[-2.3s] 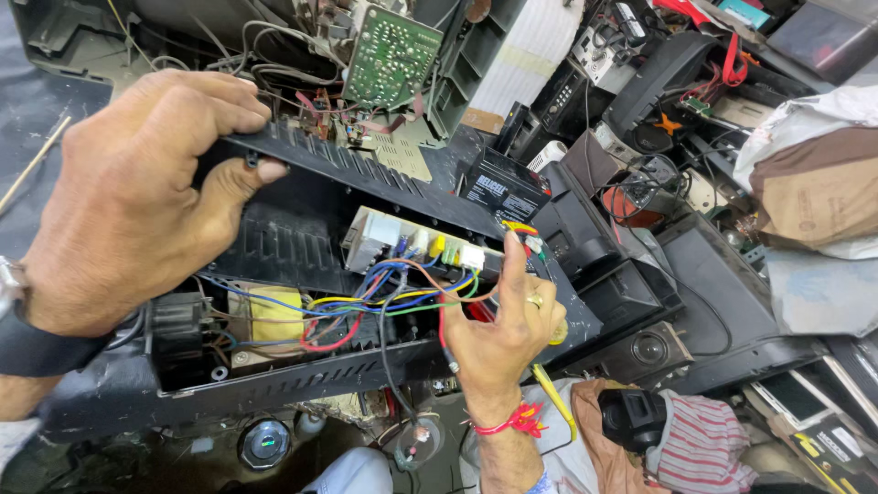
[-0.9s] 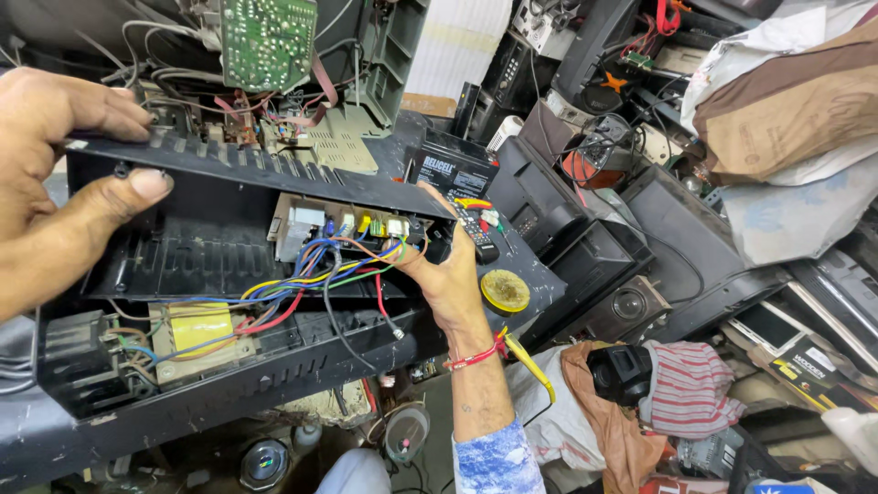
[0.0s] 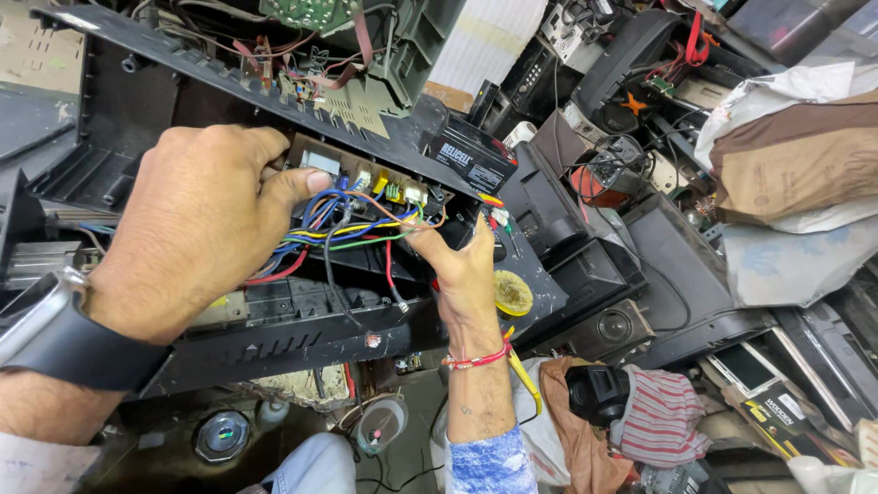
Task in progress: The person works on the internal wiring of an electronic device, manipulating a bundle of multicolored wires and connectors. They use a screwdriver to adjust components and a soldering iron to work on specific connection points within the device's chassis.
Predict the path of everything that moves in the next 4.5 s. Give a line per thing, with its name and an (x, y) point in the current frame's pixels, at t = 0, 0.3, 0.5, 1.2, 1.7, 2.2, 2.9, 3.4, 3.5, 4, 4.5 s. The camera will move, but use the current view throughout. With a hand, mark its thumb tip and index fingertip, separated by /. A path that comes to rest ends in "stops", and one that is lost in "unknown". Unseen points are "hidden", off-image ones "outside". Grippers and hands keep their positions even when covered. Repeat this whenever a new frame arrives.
black plastic casing cover: (268, 130) (264, 128) (262, 135) (276, 132) (267, 130) (250, 119) (227, 142) (239, 147) (239, 141) (262, 148) (272, 144)
circuit board with multicolored wires: (362, 189) (352, 184) (346, 183) (348, 179) (344, 178) (340, 180) (339, 190) (342, 188) stops
left hand: (322, 178)/(282, 177) (311, 175)/(255, 200) (312, 168)/(256, 186) (313, 160)/(276, 164) (309, 160)/(268, 170) (303, 163)/(260, 177) (291, 165)/(266, 195) (305, 161)/(259, 176) (305, 156)/(261, 169) (306, 161)/(259, 172) (309, 165)/(274, 161)
right hand: (411, 233)/(428, 194) (436, 257)/(432, 192) (468, 226)/(455, 192) (477, 212)/(451, 185) (482, 197)/(469, 183) (474, 187)/(460, 177) (464, 172)/(428, 142) (467, 166)/(430, 134) (469, 167)/(434, 132) (468, 192)/(426, 172) (459, 234)/(426, 186)

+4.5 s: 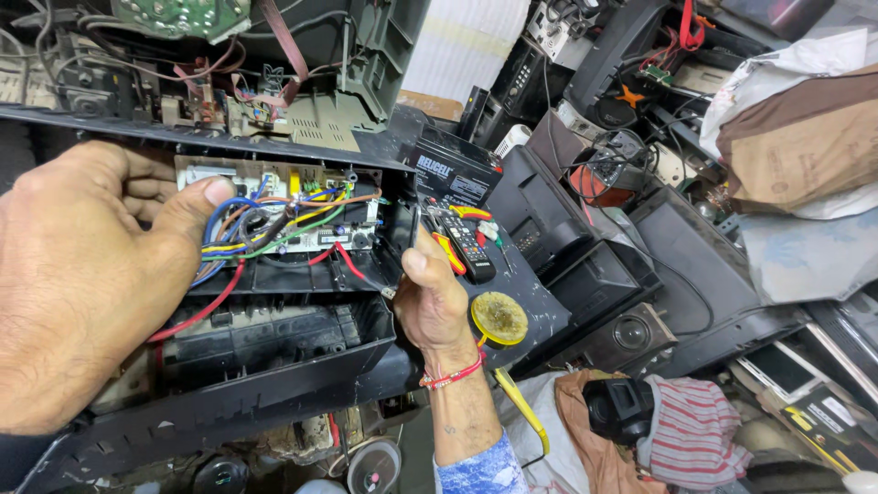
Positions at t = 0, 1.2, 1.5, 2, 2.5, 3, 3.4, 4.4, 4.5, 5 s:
black plastic casing cover: (171, 172) (154, 171) (152, 172) (161, 173) (170, 183) (169, 189) (166, 186) (162, 196) (159, 194) (158, 179)
circuit board with multicolored wires: (277, 204) (262, 207) (247, 207) (249, 208) (261, 217) (246, 217) (269, 221) (258, 219) (253, 218) (258, 210)
left hand: (220, 192)/(182, 190) (223, 186)/(168, 202) (213, 191)/(158, 205) (213, 197)/(167, 190) (213, 200)/(172, 200) (192, 188)/(167, 168) (212, 191)/(152, 185) (214, 190)/(150, 187) (211, 192)/(150, 189) (209, 199)/(173, 199)
right hand: (412, 254)/(378, 201) (388, 270)/(372, 217) (389, 271)/(378, 209) (394, 269)/(381, 216) (401, 293)/(374, 211) (374, 278)/(369, 210) (371, 299)/(350, 218) (358, 242)/(358, 212) (346, 227)/(349, 216) (344, 221)/(349, 205)

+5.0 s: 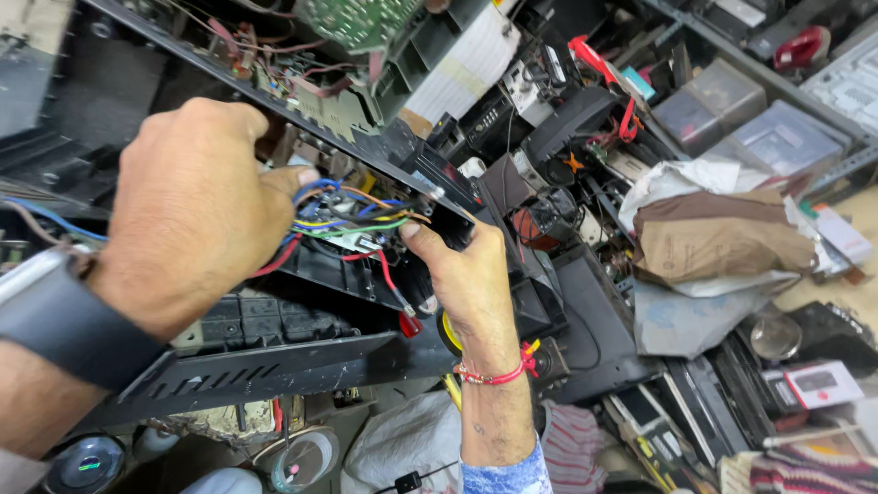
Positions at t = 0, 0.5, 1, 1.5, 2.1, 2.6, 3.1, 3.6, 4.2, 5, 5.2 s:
black plastic casing cover: (254, 144) (272, 162) (279, 161) (249, 145) (258, 147) (239, 153) (229, 154) (232, 142) (233, 149) (245, 138) (254, 126)
left hand: (305, 178)/(265, 167) (297, 201)/(259, 172) (291, 207)/(256, 176) (284, 205)/(250, 185) (282, 202)/(220, 181) (287, 208)/(235, 171) (285, 205)/(237, 175) (287, 207)/(251, 186) (309, 205)/(269, 204) (313, 195)/(287, 167) (296, 200)/(290, 148)
right hand: (405, 227)/(407, 213) (413, 235)/(413, 217) (426, 236)/(417, 208) (440, 229)/(410, 192) (444, 254)/(415, 191) (468, 217)/(423, 192) (449, 248)/(421, 205) (456, 231)/(427, 223) (467, 217)/(448, 243) (473, 226)/(422, 207) (476, 210)/(409, 208)

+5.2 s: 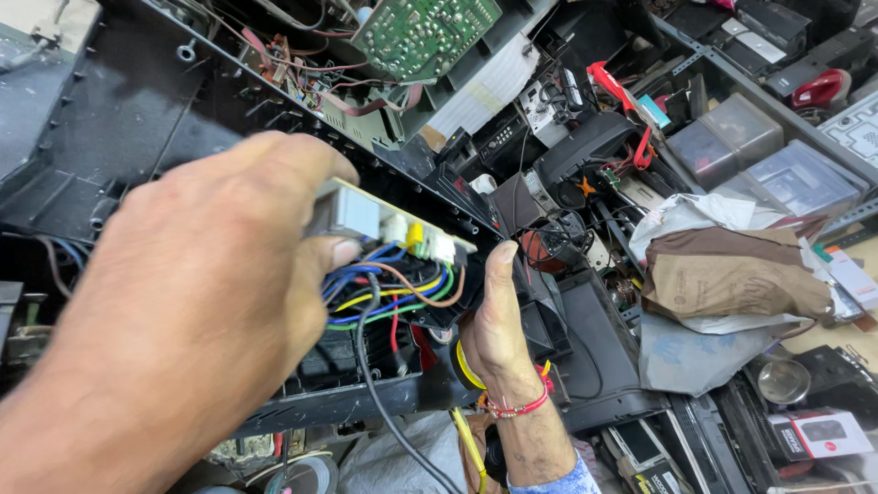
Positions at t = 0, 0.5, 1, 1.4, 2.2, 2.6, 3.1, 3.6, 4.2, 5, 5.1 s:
black plastic casing cover: (281, 144) (256, 156) (267, 200) (246, 208) (262, 171) (280, 190) (262, 176) (265, 174) (255, 174) (241, 165) (239, 162)
circuit board with multicolored wires: (392, 236) (344, 222) (307, 215) stops
left hand: (336, 244)/(332, 186) (239, 288)/(237, 229) (293, 176)/(227, 131) (259, 162)/(217, 70) (255, 99)/(201, 12) (248, 128)/(221, 49) (215, 133)/(198, 45) (221, 131)/(195, 52) (214, 124)/(190, 41) (209, 126)/(193, 56) (209, 127)/(193, 59)
right hand: (509, 246)/(434, 236) (498, 243)/(442, 231) (505, 252)/(459, 239) (445, 265)/(437, 266) (418, 213)/(446, 201) (412, 240)/(458, 223) (390, 233)/(454, 219) (393, 229)/(455, 201) (404, 231)/(475, 232) (415, 232)/(441, 205) (470, 257)/(432, 227)

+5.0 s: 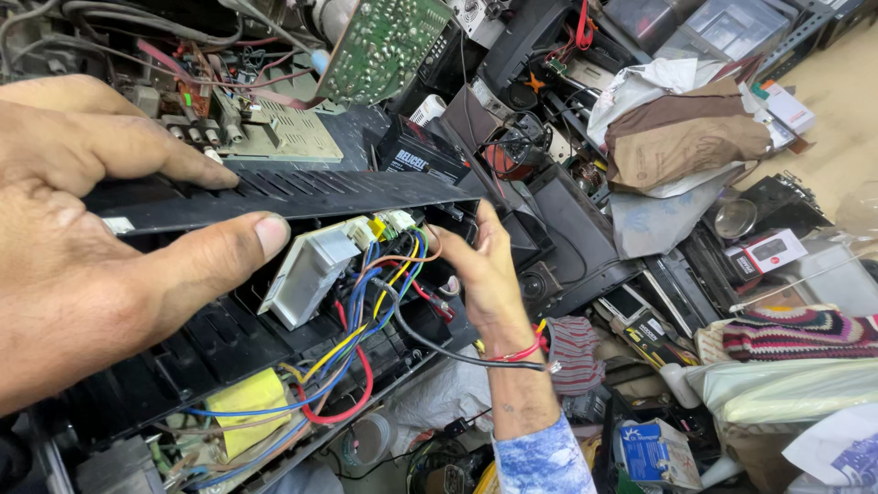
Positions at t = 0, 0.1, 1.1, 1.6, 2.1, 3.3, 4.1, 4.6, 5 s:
black plastic casing cover: (274, 240) (274, 240) (262, 257) (269, 264) (264, 260) (288, 255) (283, 250) (286, 256) (288, 260)
left hand: (261, 238)/(214, 178) (259, 237)/(213, 179) (249, 257)/(211, 204) (234, 261)/(200, 205) (224, 255)/(195, 205) (275, 251)/(235, 196) (271, 257)/(217, 186) unknown
right hand: (430, 230)/(439, 192) (486, 237)/(439, 216) (436, 231)/(438, 205) (442, 243)/(440, 217) (444, 244)/(438, 217) (478, 263)/(478, 221) (439, 255)/(448, 231) (536, 261)/(532, 259) (469, 227)/(479, 208)

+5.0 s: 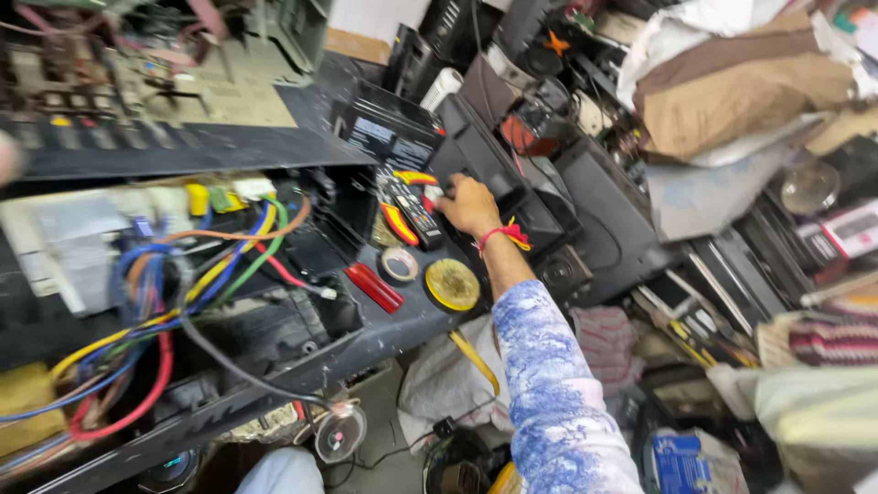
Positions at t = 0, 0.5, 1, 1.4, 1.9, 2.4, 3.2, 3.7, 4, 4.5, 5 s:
black plastic casing cover: (60, 235) (44, 242) (4, 240) (6, 247) (8, 241) (30, 231) (15, 242) (7, 235) (23, 235) (64, 236) (54, 223)
green-handled screwdriver: (453, 203) (476, 190) (499, 177) (373, 256) (303, 253) (304, 259) (301, 263) (303, 261) (309, 262) (328, 242) (415, 218)
right hand: (434, 203)/(447, 182) (436, 235)/(435, 227) (481, 182)/(484, 182) (365, 244)/(374, 231) (297, 242)/(276, 222) (300, 246)/(283, 232) (307, 257)/(279, 221) (295, 252)/(279, 236) (305, 252)/(287, 235) (308, 232)/(310, 224) (400, 196)/(425, 192)

